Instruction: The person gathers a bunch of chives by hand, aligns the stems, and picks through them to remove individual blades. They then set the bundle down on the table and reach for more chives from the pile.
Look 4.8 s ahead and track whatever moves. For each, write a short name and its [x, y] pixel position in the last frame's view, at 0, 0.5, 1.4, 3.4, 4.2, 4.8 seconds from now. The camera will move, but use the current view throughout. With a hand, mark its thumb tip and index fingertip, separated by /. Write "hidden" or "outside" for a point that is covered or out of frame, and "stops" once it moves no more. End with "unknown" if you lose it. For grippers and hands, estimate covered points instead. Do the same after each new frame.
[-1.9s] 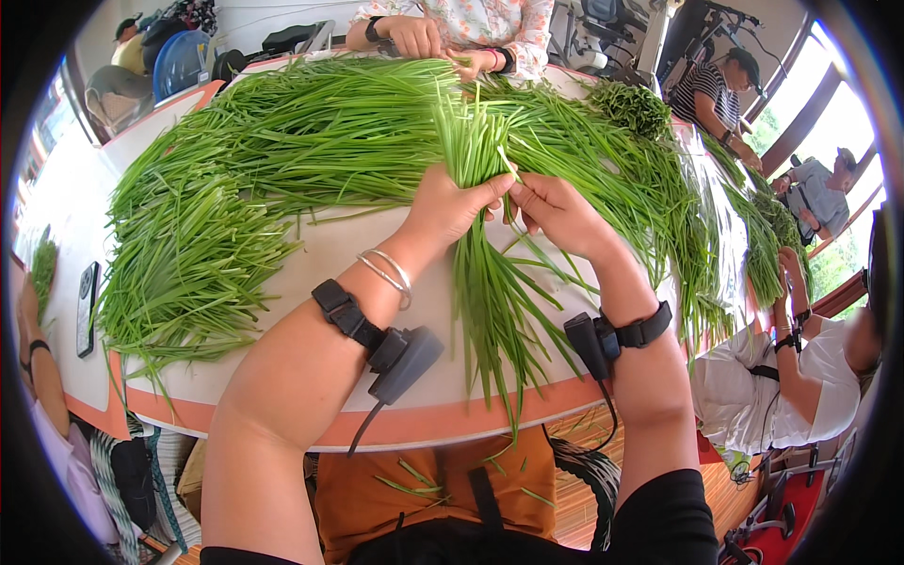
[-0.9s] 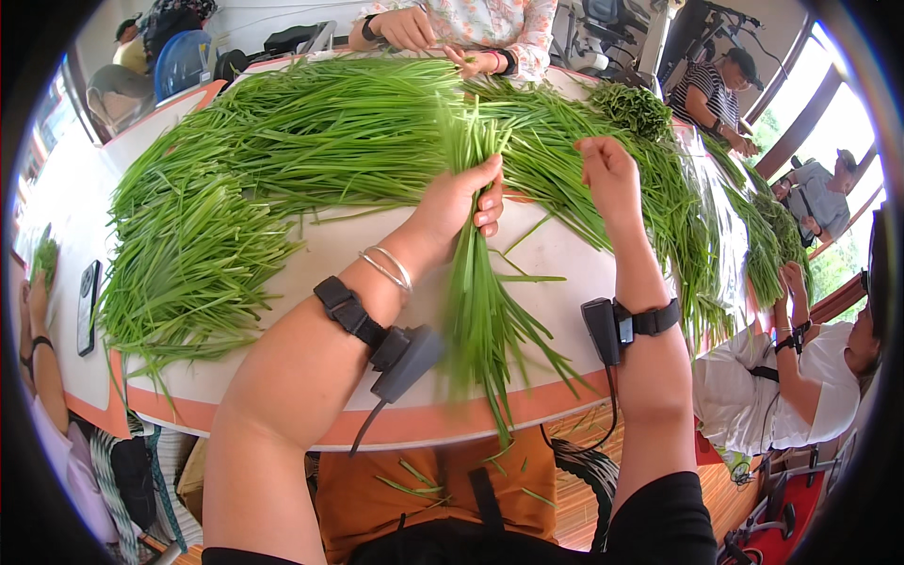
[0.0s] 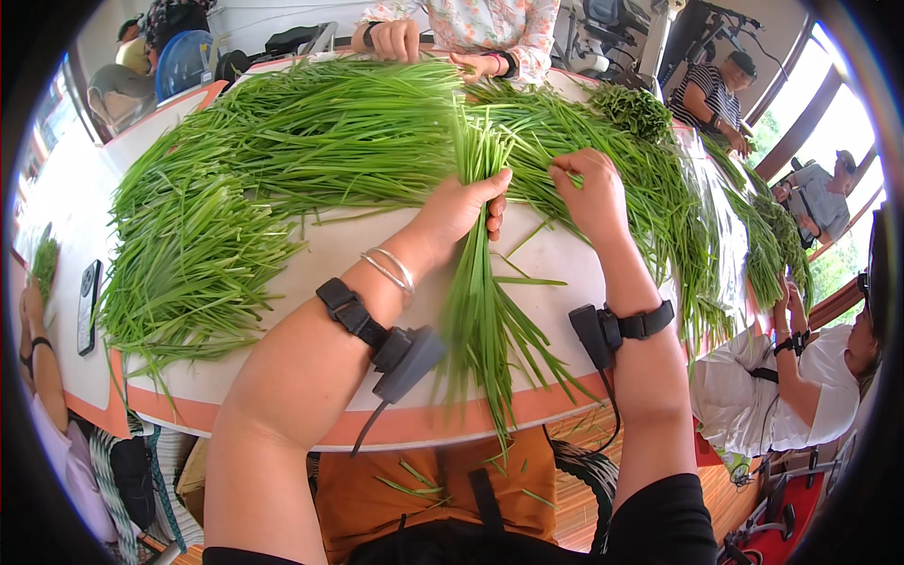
bunch of green chives: [476, 257] [473, 255] [482, 243] [472, 236] [436, 232] [437, 256]
left hand: [511, 169]/[502, 189] [505, 166]/[506, 168] [498, 155]/[499, 170] [490, 149]/[491, 162] [430, 147]/[445, 153] [443, 167]/[438, 191]
right hand: [555, 173]/[557, 164] [508, 192]/[509, 192] [566, 161]/[572, 155] [530, 128]/[527, 119] [462, 172]/[455, 191] [559, 164]/[566, 162]

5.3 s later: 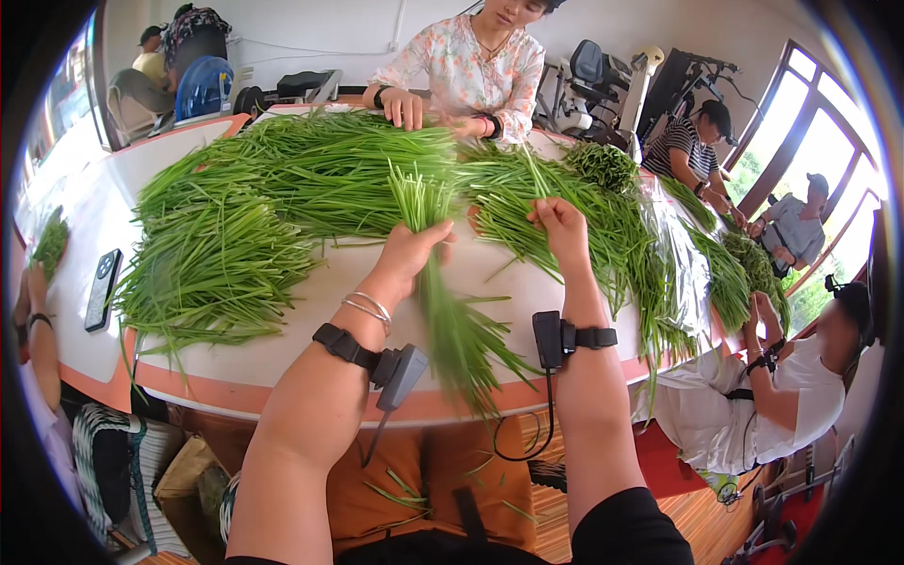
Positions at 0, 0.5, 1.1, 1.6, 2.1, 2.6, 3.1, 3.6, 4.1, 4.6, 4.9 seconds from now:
left hand: [452, 218]/[448, 226] [450, 211]/[453, 210] [452, 207]/[457, 210] [439, 204]/[439, 217] [450, 210]/[445, 225] [447, 216]/[443, 227] [449, 214]/[444, 227] [454, 216]/[449, 223] [464, 215]/[465, 216] [436, 202]/[439, 209] [448, 213]/[447, 223]
right hand: [538, 198]/[532, 203] [476, 233]/[472, 236] [508, 206]/[499, 209] [532, 212]/[526, 204] [532, 210]/[537, 200] [512, 230]/[520, 220] [506, 234]/[511, 227] [517, 203]/[517, 199] [471, 224]/[464, 211] [548, 201]/[551, 200] [518, 230]/[521, 223]

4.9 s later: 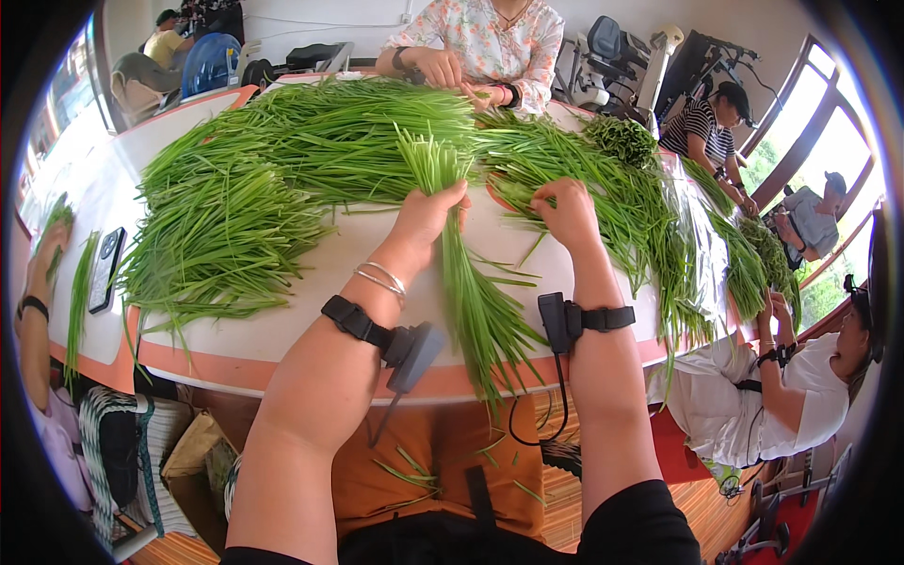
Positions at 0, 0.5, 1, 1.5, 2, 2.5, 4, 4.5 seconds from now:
left hand: [467, 181]/[466, 191] [476, 183]/[473, 197] [480, 185]/[475, 198] [493, 194]/[486, 195] [448, 164]/[449, 177] [468, 181]/[462, 188] [472, 188]/[471, 190] [485, 191]/[477, 189]
right hand: [538, 201]/[541, 195] [537, 195]/[538, 187] [533, 186]/[537, 183] [490, 210]/[483, 218] [613, 173]/[609, 173] [532, 217]/[541, 210] [530, 200]/[538, 195] [504, 194]/[502, 191]

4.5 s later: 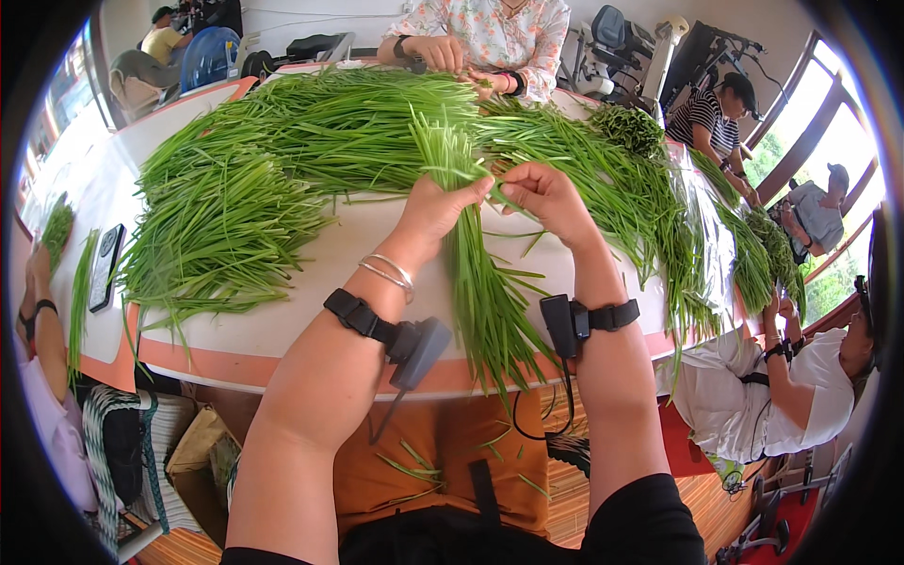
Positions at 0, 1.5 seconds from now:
right hand: [509, 182]/[507, 179] [491, 212]/[490, 202]

